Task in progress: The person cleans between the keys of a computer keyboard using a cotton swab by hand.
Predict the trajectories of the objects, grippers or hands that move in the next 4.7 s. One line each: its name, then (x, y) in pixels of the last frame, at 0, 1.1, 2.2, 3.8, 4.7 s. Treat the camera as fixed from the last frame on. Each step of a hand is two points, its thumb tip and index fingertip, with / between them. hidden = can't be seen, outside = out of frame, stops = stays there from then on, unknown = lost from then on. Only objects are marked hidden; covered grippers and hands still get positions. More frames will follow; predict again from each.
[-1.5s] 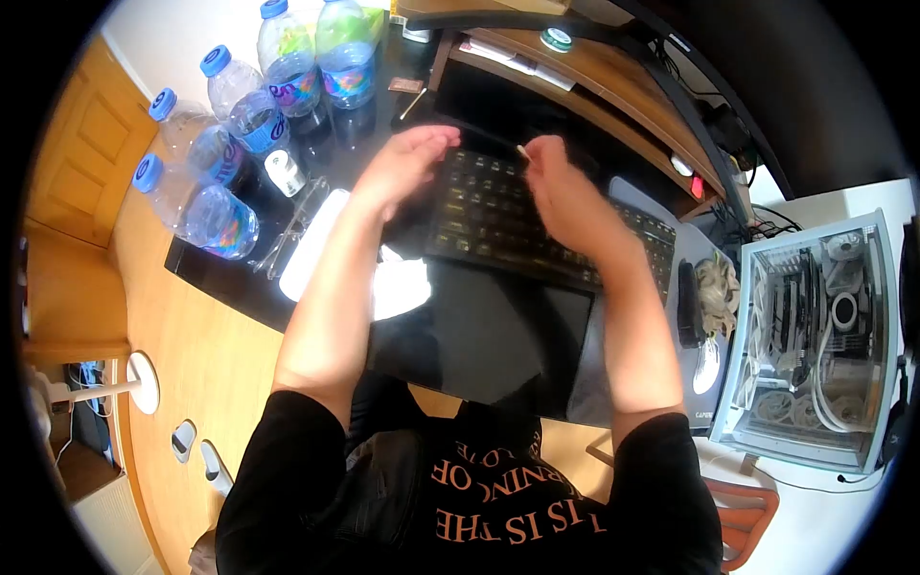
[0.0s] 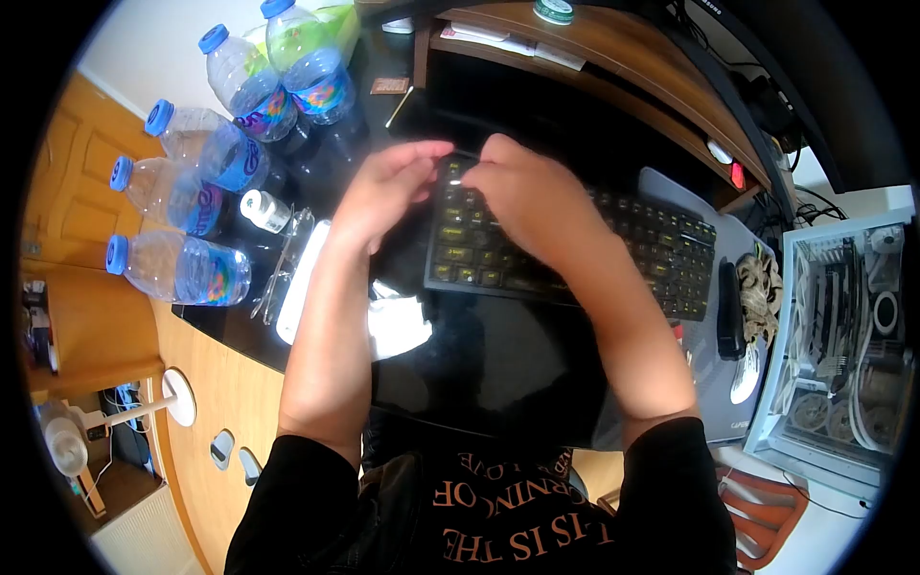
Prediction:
cotton swab: (463, 181) (456, 178) (473, 174) (482, 165) (480, 168)
right hand: (493, 193)/(481, 190) (472, 185)/(472, 177) (472, 175)/(481, 172) (482, 166)/(494, 167) (480, 165)/(494, 166)

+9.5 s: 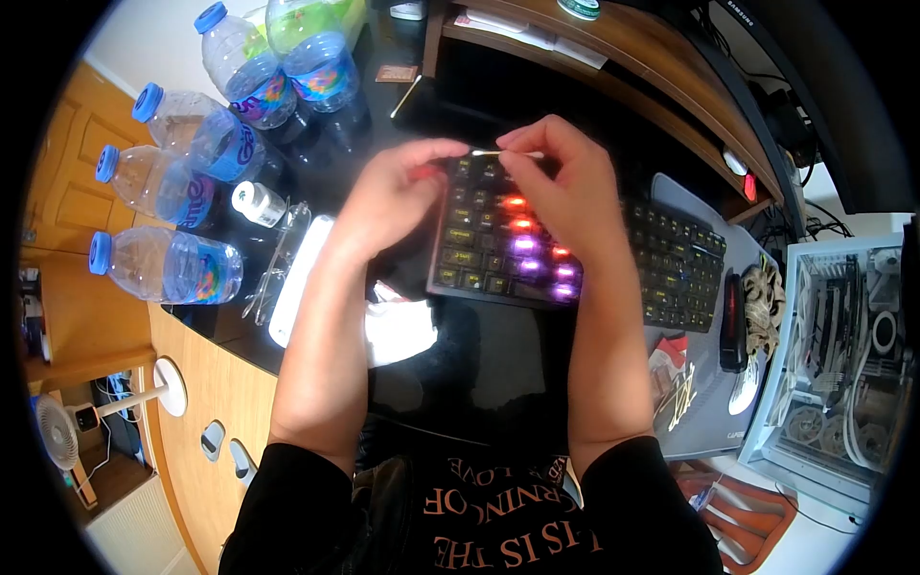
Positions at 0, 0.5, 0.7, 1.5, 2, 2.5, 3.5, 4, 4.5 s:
cotton swab: (505, 152) (484, 160) (473, 166) (456, 178) (496, 175) (517, 174) (516, 166) (484, 160) (478, 183)
right hand: (506, 156)/(511, 148) (485, 163)/(494, 161) (468, 168)/(477, 166) (454, 178)/(460, 177) (494, 176)/(504, 179) (517, 173)/(525, 177) (511, 167)/(526, 169) (487, 169)/(499, 171) (484, 190)/(492, 193)

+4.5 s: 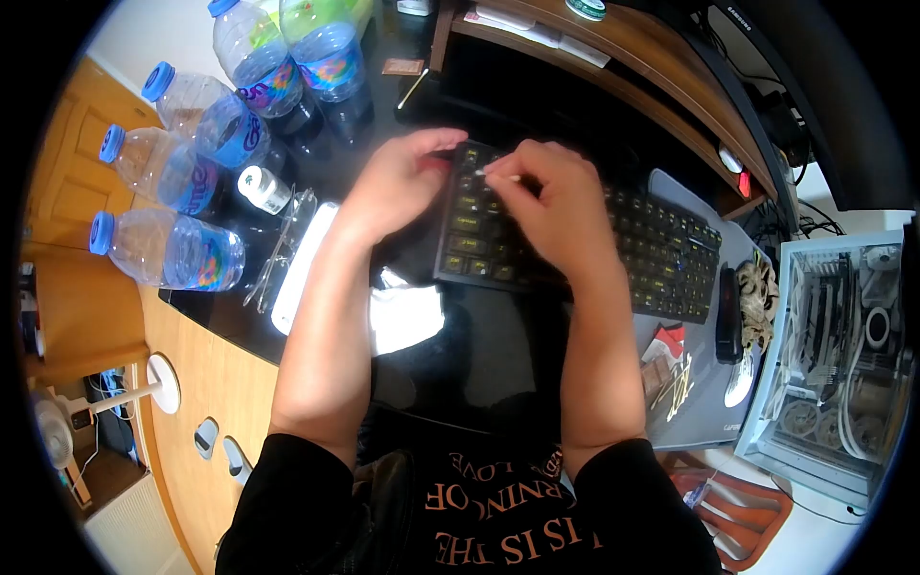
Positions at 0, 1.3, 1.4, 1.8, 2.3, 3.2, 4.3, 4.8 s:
cotton swab: (487, 171) (528, 178) (532, 179) (536, 181) (525, 177) (570, 169) (531, 161) (547, 149)
left hand: (437, 167)/(459, 140) (424, 180)/(458, 138) (423, 176)/(457, 138) (433, 173)/(458, 140) (429, 176)/(459, 138) (437, 172)/(458, 142) stops
right hand: (492, 177)/(500, 181) (549, 181)/(550, 182) (551, 182)/(549, 184) (557, 183)/(553, 188) (536, 177)/(539, 186) (570, 173)/(573, 169) (536, 165)/(540, 162) (543, 153)/(550, 151)

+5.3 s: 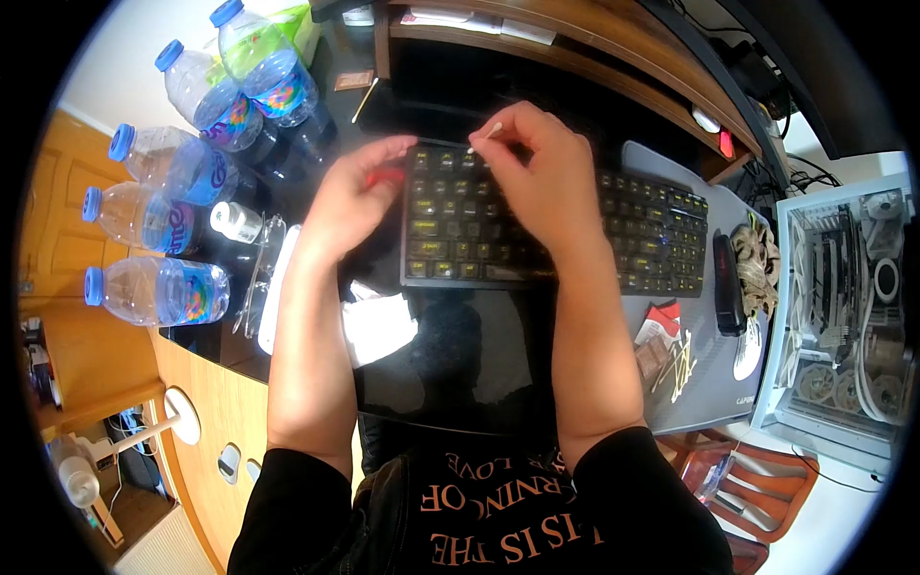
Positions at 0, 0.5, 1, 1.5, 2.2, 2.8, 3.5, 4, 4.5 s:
cotton swab: (484, 138) (462, 144) (462, 144) (467, 144) (497, 143) (488, 141) (513, 133) (537, 116) (529, 180)
right hand: (479, 145)/(489, 139) (461, 150)/(469, 146) (461, 150)/(470, 148) (464, 149)/(475, 144) (492, 149)/(504, 146) (485, 146)/(501, 146) (507, 140)/(521, 137) (527, 124)/(537, 121) (533, 192)/(535, 190)

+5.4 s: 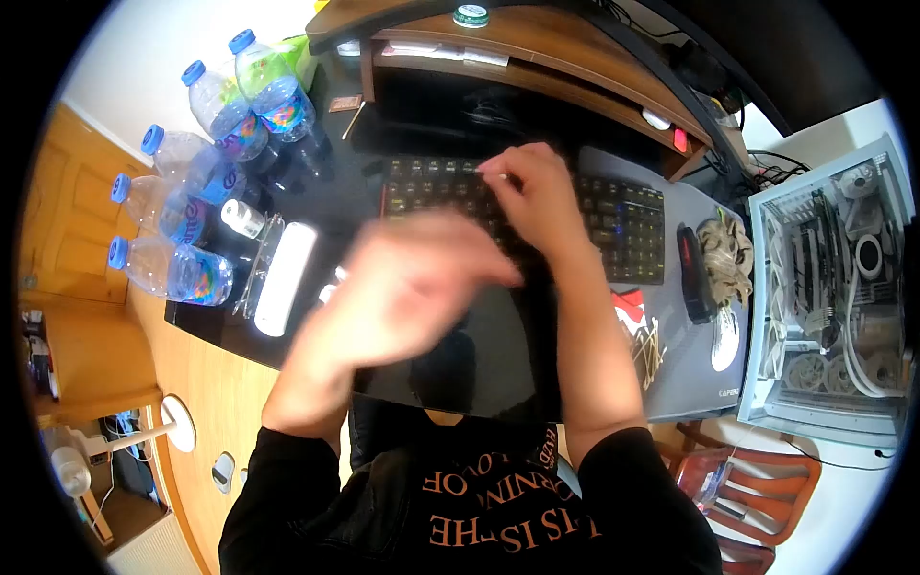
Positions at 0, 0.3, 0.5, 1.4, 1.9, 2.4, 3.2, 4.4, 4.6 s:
cotton swab: (496, 174) (531, 157) (530, 157) (499, 173) (508, 178) (522, 170) (526, 180) (562, 172) (572, 167)
left hand: (461, 279)/(499, 275) (547, 358)/(572, 345) (540, 340)/(560, 328) (525, 338)/(551, 314) stops
right hand: (491, 180)/(488, 176) (523, 161)/(524, 154) (529, 155)/(536, 142) (504, 175)/(503, 176) (511, 175)/(512, 173) (524, 166)/(525, 166) (526, 178)/(528, 177) (564, 171)/(564, 167) (574, 166)/(574, 162)

